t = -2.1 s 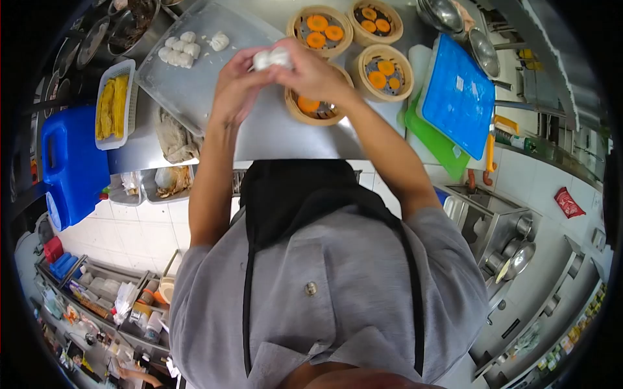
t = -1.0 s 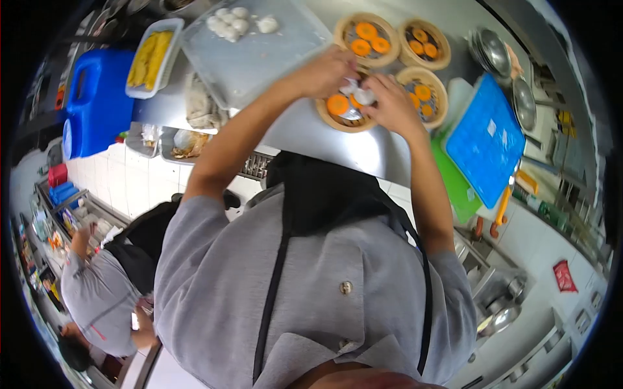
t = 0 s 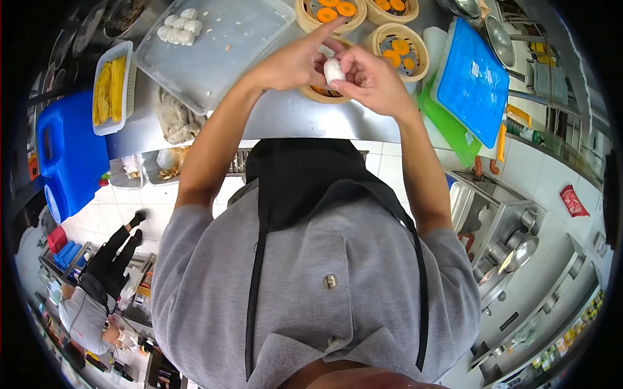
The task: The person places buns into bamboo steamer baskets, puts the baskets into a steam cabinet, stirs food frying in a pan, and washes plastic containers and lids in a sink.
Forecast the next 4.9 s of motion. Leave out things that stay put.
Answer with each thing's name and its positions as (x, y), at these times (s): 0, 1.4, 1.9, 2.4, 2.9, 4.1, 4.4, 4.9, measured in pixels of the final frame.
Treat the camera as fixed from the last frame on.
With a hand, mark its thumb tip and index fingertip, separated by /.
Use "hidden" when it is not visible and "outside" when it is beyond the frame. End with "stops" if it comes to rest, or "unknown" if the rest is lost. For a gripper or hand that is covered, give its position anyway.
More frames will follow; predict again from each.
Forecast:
white bun: hidden hidden hidden outside (352, 6) stops
white bun: hidden hidden hidden hidden hidden hidden (206, 45) (283, 8)
left hand: (329, 85)/(347, 29) (221, 71)/(190, 49) (209, 74)/(186, 40) outside (331, 0)/outside (221, 88)/(194, 71) (210, 69)/(204, 51) (270, 26)/(264, 4)
right hand: (335, 87)/(346, 75) (192, 41)/(216, 29) (209, 19)/(223, 29) outside (356, 7)/outside (192, 72)/(214, 57) (197, 49)/(218, 46) (274, 21)/(270, 8)

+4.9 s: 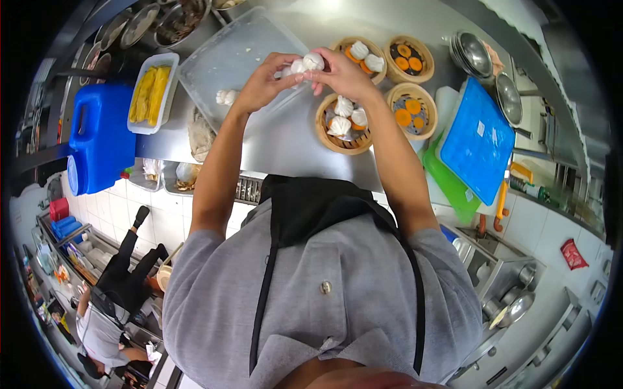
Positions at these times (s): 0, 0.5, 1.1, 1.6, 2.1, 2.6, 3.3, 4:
white bun: (313, 62) (358, 64) (353, 64) stops
white bun: hidden hidden hidden (354, 95) (443, 114) (418, 105) stops
left hand: (301, 78)/(298, 56) (321, 74)/(328, 70) (269, 84)/(270, 77) (344, 86)/(343, 85) (422, 130)/(419, 106) (411, 127)/(411, 106) (256, 107)/(249, 88) (414, 99)/(408, 79)
right hand: (304, 75)/(303, 61) (336, 67)/(349, 63) (347, 69)/(357, 54) (340, 100)/(346, 89) (435, 114)/(439, 105) (421, 102)/(418, 93) (334, 111)/(331, 96) (458, 126)/(443, 113)

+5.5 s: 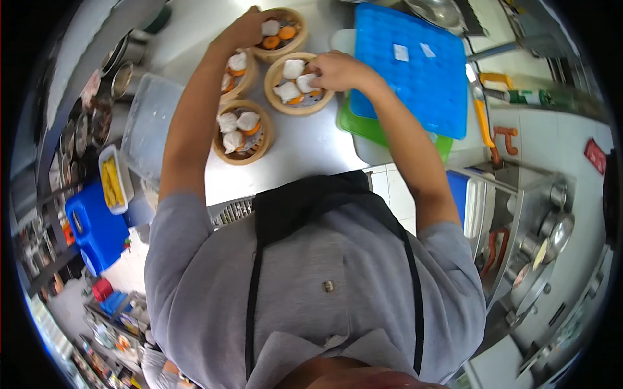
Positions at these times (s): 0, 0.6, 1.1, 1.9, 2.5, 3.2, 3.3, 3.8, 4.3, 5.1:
blue plastic lid: (411, 71) (411, 72) (425, 80) (317, 29) (317, 37) (212, 57) (190, 66) (167, 82) (184, 82) (153, 162)
clear container full of buns: hidden hidden (415, 120) (410, 80) (408, 90) (398, 74) (398, 75) (401, 76) (406, 76) (409, 58)
orange-handled knife: (481, 109) (481, 109) (481, 109) (481, 109) (481, 109) (481, 109) (481, 109) (487, 111) (472, 120) (472, 120)
left hand: (258, 29)/(275, 14) (366, 99)/(352, 83) (371, 94)/(354, 91) (224, 59)/(231, 56) (222, 71)/(227, 70) (149, 151)/(151, 141) (144, 165)/(145, 158) (133, 173)/(133, 164) (140, 168)/(142, 164) (140, 229)/(141, 226)
right hand: (316, 86)/(315, 77) (461, 129)/(464, 131) (493, 126)/(491, 127) (467, 131)/(465, 134) (464, 141)/(461, 144) (450, 86)/(467, 99) (452, 88)/(469, 101) (487, 142)/(491, 133) (455, 94)/(462, 110) (452, 64)/(461, 77)

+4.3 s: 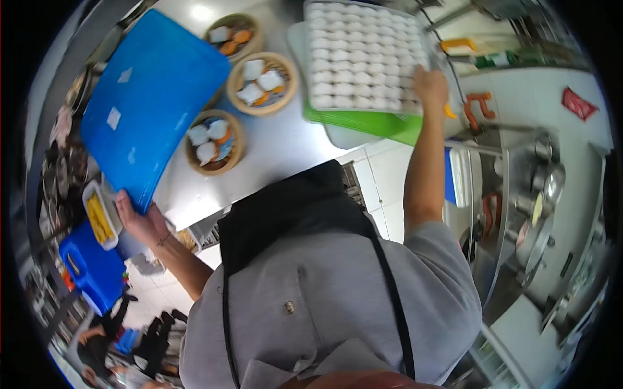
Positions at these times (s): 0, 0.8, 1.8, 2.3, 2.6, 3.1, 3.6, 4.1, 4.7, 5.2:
white bun: hidden hidden hidden hidden hidden hidden hidden (449, 58) (460, 83) (418, 42)
blue plastic lid: (151, 104) (137, 188) (137, 170) stops
clear container full of buns: (368, 58) (368, 40) (347, 45) (349, 48) (351, 48) (354, 46) stops
left hand: (121, 195)/(122, 192) (133, 258)/(134, 255) (381, 56)/(380, 32) (407, 50)/(403, 13) (407, 50)/(412, 19) (405, 49)/(413, 17) (407, 5)/outside (419, 41)/(409, 21) (418, 55)/(417, 37) (402, 33)/(402, 33)
right hand: (418, 65)/(428, 80) (410, 37)/(422, 48) (401, 30)/(421, 38) (398, 30)/(405, 35) (400, 34)/(400, 33) (410, 28)/(409, 32) (414, 48)/(410, 43) (444, 65)/(447, 52) (454, 85)/(458, 78) (411, 50)/(415, 39)

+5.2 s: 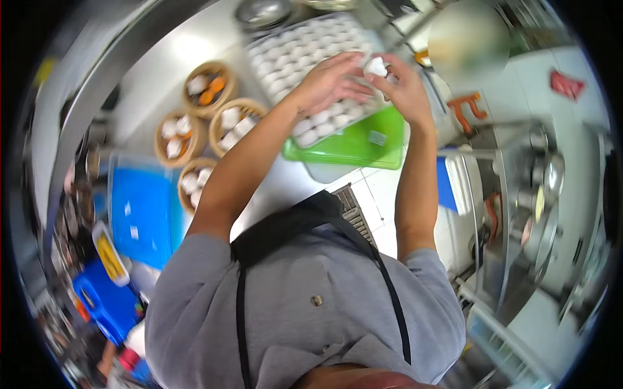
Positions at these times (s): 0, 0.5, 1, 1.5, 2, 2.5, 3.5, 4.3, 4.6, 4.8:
white bun: (377, 67) (230, 74) (216, 69) (214, 82) stops
white bun: hidden (184, 111) (202, 93) stops
blue plastic lid: (141, 214) (141, 214) (141, 214) (141, 214) (146, 214) (141, 220) (325, 79) (321, 68) (324, 68) (327, 65)
clear container full of buns: (316, 76) (316, 76) (316, 76) (316, 76) (316, 76) (316, 76) (330, 86) (325, 73) (329, 76) (333, 76)
left hand: (358, 62)/(361, 59) (176, 116)/(176, 101) (202, 98)/(198, 85) (199, 105)/(202, 92) (148, 263)/(143, 271) (158, 283)/(156, 275) (301, 138)/(292, 132) (296, 122)/(292, 132) (306, 127)/(306, 127) (301, 126)/(306, 134)
right hand: (369, 78)/(375, 63) (228, 90)/(225, 71) (214, 83)/(216, 63) (212, 74)/(215, 72) (165, 155)/(168, 155) (163, 177)/(168, 175) (402, 80)/(403, 81) (396, 70)/(401, 73) (396, 80)/(390, 70) (405, 72)/(390, 67)

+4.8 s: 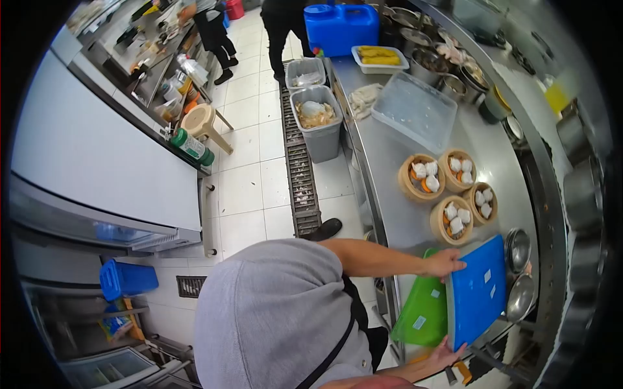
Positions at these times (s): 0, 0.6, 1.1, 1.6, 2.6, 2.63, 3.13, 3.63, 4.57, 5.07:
blue plastic lid: (479, 290) (401, 324) (149, 293) (113, 301) (89, 285) (88, 284) (72, 270) (53, 256) hidden hidden
clear container full of buns: (471, 293) (412, 319) (157, 292) (116, 301) (90, 285) (89, 284) (73, 270) (53, 257) hidden hidden
refrigerator door: hidden hidden hidden (91, 264) (91, 264) (91, 264) (91, 264) (91, 264) (56, 271) hidden
left hand: (466, 265)/(457, 267) (304, 309)/(297, 301) (119, 297)/(123, 282) (98, 308)/(101, 304) (79, 293)/(82, 290) (79, 291)/(81, 288) (69, 278)/(71, 273) (55, 267)/(54, 265) (50, 282)/(51, 284) (68, 266)/(68, 265)
right hand: (466, 344)/(466, 336) (395, 383)/(400, 372) (166, 326)/(170, 305) (108, 297)/(111, 288) (73, 263)/(80, 266) (73, 262)/(80, 265) (62, 270)/(65, 265) (57, 265)/(56, 263) (79, 278)/(81, 274) (103, 311)/(106, 308)

